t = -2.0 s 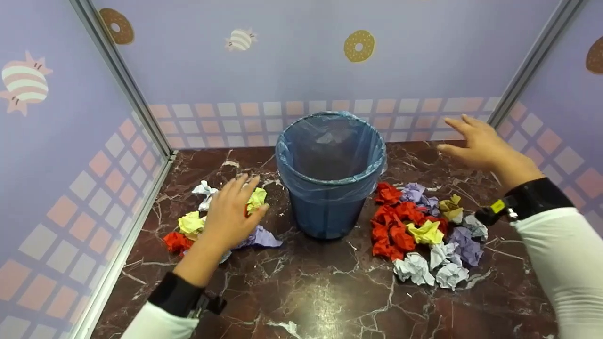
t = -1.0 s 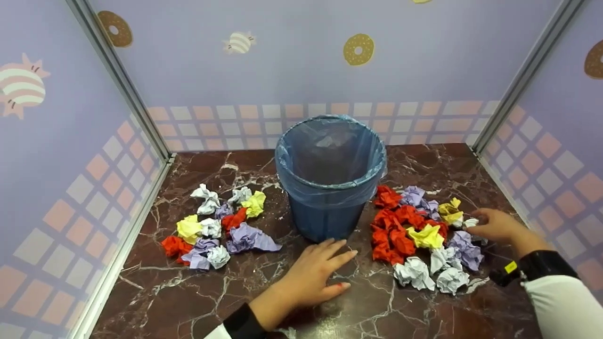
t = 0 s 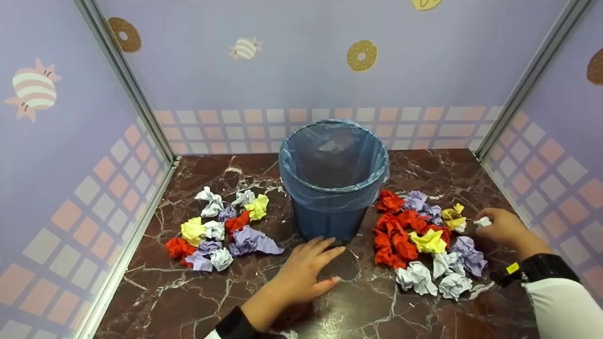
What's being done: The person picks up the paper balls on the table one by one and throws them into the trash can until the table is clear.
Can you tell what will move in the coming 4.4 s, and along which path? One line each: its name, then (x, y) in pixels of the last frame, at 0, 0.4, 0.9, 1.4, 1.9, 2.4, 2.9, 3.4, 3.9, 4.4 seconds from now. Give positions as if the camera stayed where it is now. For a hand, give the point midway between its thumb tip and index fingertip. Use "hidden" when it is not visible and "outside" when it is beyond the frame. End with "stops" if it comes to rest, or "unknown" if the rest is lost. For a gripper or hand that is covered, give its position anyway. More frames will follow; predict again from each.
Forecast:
white paper ball: (486, 198) (490, 183) (470, 115) (379, 117) (332, 145) (328, 179) hidden hidden hidden hidden
left hand: (339, 259) (313, 245) (264, 225) (231, 223) (215, 228) (220, 226) (264, 226) (318, 251) (338, 265) (335, 259)

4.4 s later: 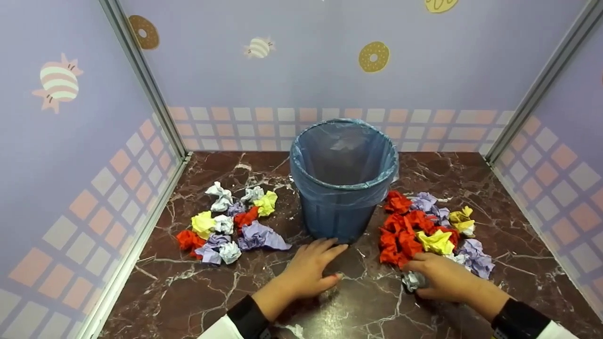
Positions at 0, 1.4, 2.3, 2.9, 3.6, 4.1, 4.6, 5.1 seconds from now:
white paper ball: (415, 280) (438, 205) (379, 112) (337, 141) (329, 180) hidden hidden hidden
left hand: (342, 256) (316, 244) (262, 239) (247, 244) (250, 241) (273, 234) (307, 240) (339, 262)
right hand: (405, 278) (430, 210) (372, 118) (334, 145) (326, 135) (365, 129) (431, 145) (454, 189)

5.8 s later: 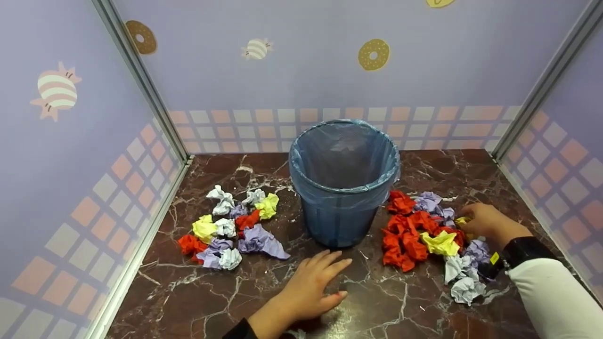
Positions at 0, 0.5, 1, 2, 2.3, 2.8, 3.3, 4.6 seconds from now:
yellow paper ball: (463, 221) (462, 222) (461, 223) (475, 217) (483, 201) (482, 161) (450, 124) (335, 138)
left hand: (345, 273) (344, 273) (341, 271) (333, 267) (324, 261) (300, 247) (278, 241) (247, 244)
right hand: (453, 218) (455, 221) (456, 224) (468, 214) (474, 198) (470, 160) (434, 124) (326, 138)

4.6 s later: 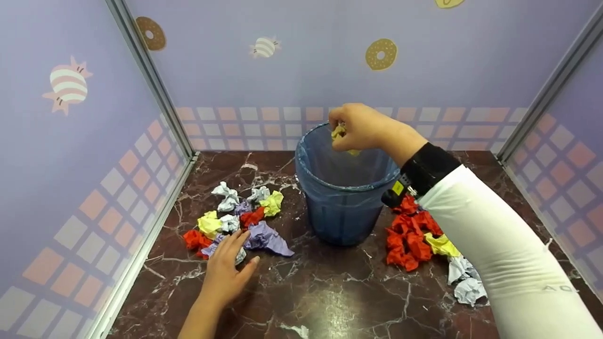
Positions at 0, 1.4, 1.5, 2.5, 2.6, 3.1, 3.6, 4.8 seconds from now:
yellow paper ball: (342, 137) (340, 181) stops
purple paper ball: (485, 259) (485, 259) (485, 259) (485, 259) (483, 258) (487, 256) (491, 254) (497, 238)
left hand: (252, 240) (286, 241) (289, 241) (351, 272) (356, 273) (362, 273) (357, 271) (327, 261)
right hand: (333, 136) (413, 157) (421, 164) (476, 247) (475, 250) (478, 254) (481, 254) (487, 238)

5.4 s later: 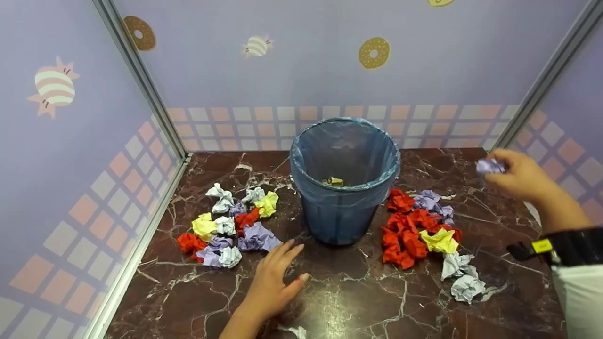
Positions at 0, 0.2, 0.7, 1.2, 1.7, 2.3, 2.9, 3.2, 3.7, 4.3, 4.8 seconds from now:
purple paper ball: (490, 168) (475, 146) (401, 129) (349, 140) (343, 146) hidden hidden hidden hidden hidden hidden
left hand: (302, 256) (293, 255) (272, 254) (255, 255) (253, 255) (254, 254) (274, 249) (296, 247) (324, 250) (322, 252) (319, 252)
right hand: (479, 172) (464, 151) (394, 133) (346, 144) (339, 149) (325, 140) (369, 145) (410, 161) (436, 222) (442, 265) (442, 266)

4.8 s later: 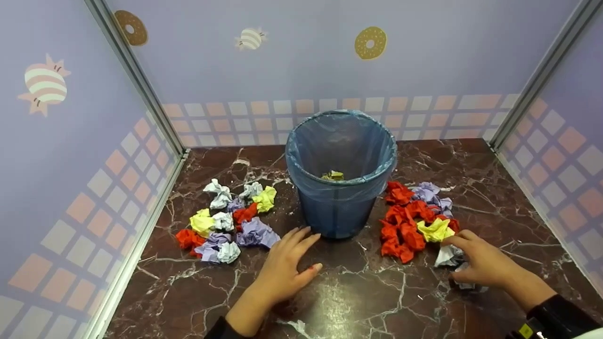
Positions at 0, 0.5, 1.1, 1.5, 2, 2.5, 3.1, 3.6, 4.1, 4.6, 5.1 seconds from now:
white paper ball: (464, 275) (465, 267) (469, 262) (477, 250) (478, 199) (444, 135) (362, 118) (331, 134) (328, 171) stops
left hand: (317, 246) (316, 246) (315, 246) (312, 246) (300, 244) (283, 243) (261, 243) (247, 250) (249, 245) (267, 227) (302, 224)
right hand: (441, 258) (444, 253) (451, 250) (460, 243) (463, 202) (432, 141) (355, 122) (325, 136) (316, 134) (352, 135) (418, 152)

